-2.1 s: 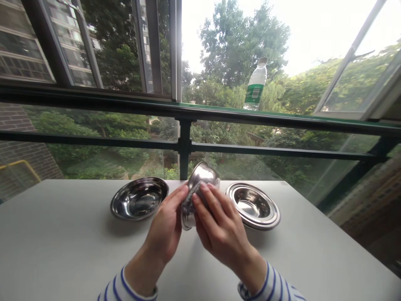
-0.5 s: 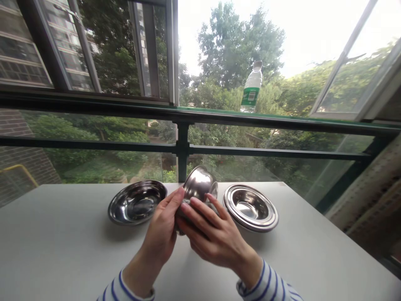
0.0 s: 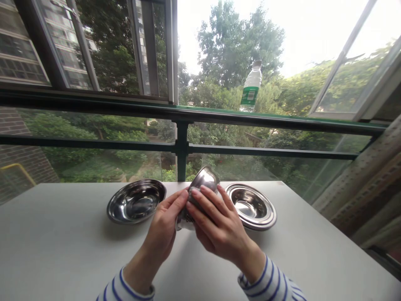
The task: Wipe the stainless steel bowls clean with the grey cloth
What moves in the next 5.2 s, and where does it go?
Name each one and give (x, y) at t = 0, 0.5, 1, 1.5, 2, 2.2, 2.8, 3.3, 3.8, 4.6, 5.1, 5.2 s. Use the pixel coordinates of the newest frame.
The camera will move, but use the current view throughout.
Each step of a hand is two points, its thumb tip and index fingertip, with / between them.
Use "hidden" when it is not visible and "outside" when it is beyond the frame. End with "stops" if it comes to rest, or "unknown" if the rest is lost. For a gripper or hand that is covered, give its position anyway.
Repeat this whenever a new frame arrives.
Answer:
stainless steel bowl: (197, 197) (195, 205) (192, 205) (193, 206) (193, 206) (194, 205) (192, 210) (193, 207) (191, 205) (193, 206) stops
grey cloth: (195, 203) (203, 194) (194, 204) (203, 192) (201, 199) (196, 202) (193, 205) (186, 212) (207, 193) (203, 199) (193, 209) (204, 196)
left hand: (190, 193)/(195, 187) (195, 194)/(202, 194) (190, 192)/(195, 193) (194, 192)/(199, 195) (194, 194)/(201, 190) (194, 194)/(199, 191) (190, 193)/(195, 196) (187, 189)/(190, 196) (186, 188)/(191, 190) (188, 189)/(193, 193) (187, 190)/(191, 196) (190, 193)/(194, 199)
right hand: (200, 223)/(188, 205) (207, 209)/(199, 190) (196, 224)/(186, 205) (210, 206)/(204, 192) (204, 215)/(197, 199) (197, 223)/(189, 209) (198, 226)/(188, 206) (192, 234)/(179, 217) (209, 209)/(202, 191) (206, 212)/(198, 197) (197, 229)/(184, 214) (208, 213)/(199, 197)

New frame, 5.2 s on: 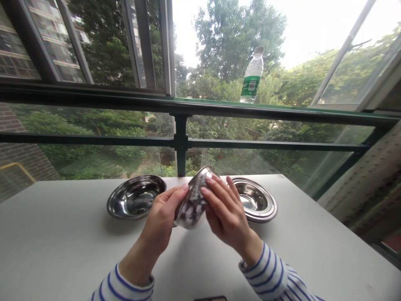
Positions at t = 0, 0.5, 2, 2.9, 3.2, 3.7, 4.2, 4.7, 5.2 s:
stainless steel bowl: (194, 197) (199, 199) (195, 203) (196, 200) (194, 205) (196, 205) (195, 207) (190, 202) (190, 215)
grey cloth: (204, 190) (218, 182) (207, 186) (206, 186) (208, 184) (214, 179) (212, 179) (210, 181) (203, 190)
left hand: (190, 187)/(194, 193) (195, 191)/(201, 196) (194, 189)/(196, 206) (193, 189)/(199, 202) (186, 184)/(189, 200) (181, 182)/(183, 192) (180, 182)/(180, 192) (178, 182)/(178, 195) (180, 185)/(178, 195)
right hand: (208, 206)/(199, 191) (221, 187)/(214, 172) (214, 197)/(206, 181) (212, 199)/(204, 183) (212, 200)/(203, 183) (220, 188)/(213, 173) (218, 191)/(209, 174) (218, 195)/(209, 178) (214, 202)/(202, 184)

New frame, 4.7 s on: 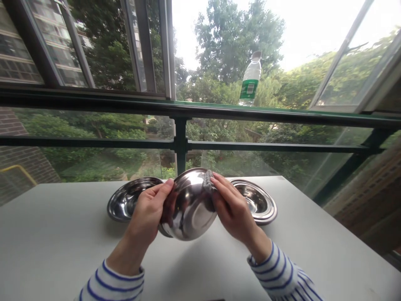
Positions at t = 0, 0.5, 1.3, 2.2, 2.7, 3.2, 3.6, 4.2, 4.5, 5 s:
stainless steel bowl: (189, 204) (190, 217) (179, 202) (178, 187) (186, 193) (185, 191) (186, 214) (181, 239) (182, 241) (187, 248)
grey cloth: (210, 183) (203, 192) (209, 183) (210, 186) (189, 210) (196, 212) (204, 225) (205, 254) (207, 262) (210, 264)
left hand: (178, 184)/(178, 197) (180, 187)/(178, 198) (152, 181)/(160, 177) (147, 178)/(153, 165) (157, 182)/(164, 174) (158, 183)/(162, 180) (159, 200)/(162, 198) (153, 227)/(159, 220) (154, 229)/(161, 223) (159, 233)/(168, 231)
right hand: (218, 197)/(209, 180) (213, 204)/(202, 186) (218, 200)/(209, 179) (213, 204)/(214, 183) (185, 240)/(170, 227) (208, 215)/(202, 196) (212, 240)/(195, 236) (210, 278)/(193, 267) outside/(189, 276) (202, 296)/(189, 280)

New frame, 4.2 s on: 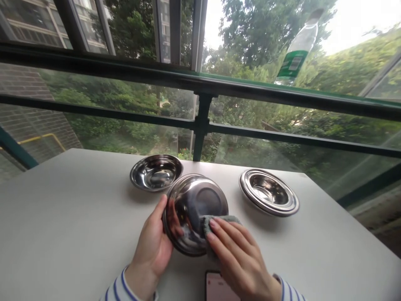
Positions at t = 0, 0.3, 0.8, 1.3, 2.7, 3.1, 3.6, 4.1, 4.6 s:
stainless steel bowl: (195, 214) (196, 216) (200, 223) (200, 223) (203, 228) (202, 230) (200, 228) (198, 223) (202, 227)
grey cloth: (219, 231) (220, 237) (224, 240) (218, 235) (210, 226) (210, 224) (211, 218) (206, 211) (210, 221)
left hand: (169, 199)/(176, 194) (170, 201)/(178, 197) (175, 205)/(183, 205) (175, 206)/(182, 206) (179, 209)/(182, 214) (179, 208)/(184, 213) (178, 207)/(183, 211) (177, 203)/(180, 207) (178, 205)/(181, 208)
right hand: (222, 251)/(207, 239) (211, 270)/(203, 246) (214, 265)/(202, 249) (210, 257)/(199, 242) (208, 247)/(196, 231) (210, 244)/(197, 228) (212, 239)/(199, 220) (202, 227)/(192, 209) (200, 250)/(186, 234)

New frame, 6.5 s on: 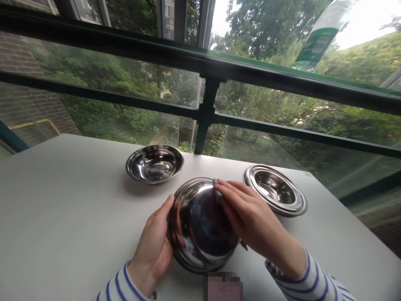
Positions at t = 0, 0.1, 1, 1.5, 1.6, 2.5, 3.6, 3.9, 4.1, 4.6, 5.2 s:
stainless steel bowl: (203, 225) (201, 224) (200, 220) (204, 221) (204, 221) (196, 214) (197, 215) (198, 214) (201, 216) (201, 215) (190, 203)
grey cloth: (226, 203) (225, 204) (223, 203) (228, 200) (221, 199) (222, 194) (224, 194) (226, 196) (221, 205) (225, 197) (214, 211)
left hand: (179, 199)/(184, 199) (177, 199)/(183, 196) (177, 199)/(184, 194) (180, 197)/(187, 196) (181, 198)/(187, 196) (169, 192)/(178, 189) (171, 193)/(180, 189) (173, 194)/(180, 192) (178, 194)/(183, 195) (178, 194)/(184, 191) (163, 192)/(171, 186)
right hand: (222, 203)/(211, 188) (211, 217)/(200, 200) (204, 222)/(193, 204) (202, 223)/(191, 204) (206, 219)/(195, 199) (223, 198)/(210, 184) (223, 198)/(210, 183) (223, 196)/(210, 181) (193, 238)/(179, 218) (199, 227)/(185, 206) (191, 248)/(173, 231)

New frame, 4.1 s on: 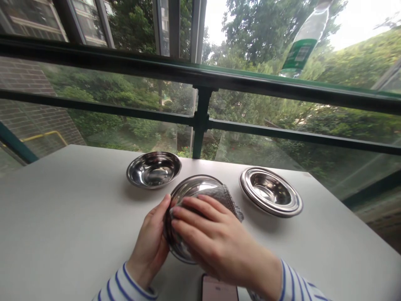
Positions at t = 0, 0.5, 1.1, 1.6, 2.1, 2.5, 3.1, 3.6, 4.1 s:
stainless steel bowl: (198, 219) (198, 218) (188, 207) (192, 210) (188, 208) (195, 215) (189, 207) (185, 203) (176, 199)
grey cloth: (216, 207) (219, 200) (211, 213) (207, 214) (212, 216) (213, 216) (213, 216) (207, 216) (202, 211)
left hand: (176, 198)/(181, 199) (176, 198)/(182, 195) (162, 196)/(170, 190) (162, 196)/(171, 191) (159, 196)/(167, 193) (164, 194)/(173, 190) (158, 196)/(166, 191) (153, 193)/(162, 187) (146, 193)/(154, 186)
right hand: (189, 240)/(176, 221) (195, 229)/(182, 209) (188, 250)/(171, 233) (186, 249)/(170, 231) (191, 245)/(174, 229) (192, 245)/(175, 227) (190, 242)/(176, 226) (189, 247)/(175, 235) (197, 232)/(186, 218)

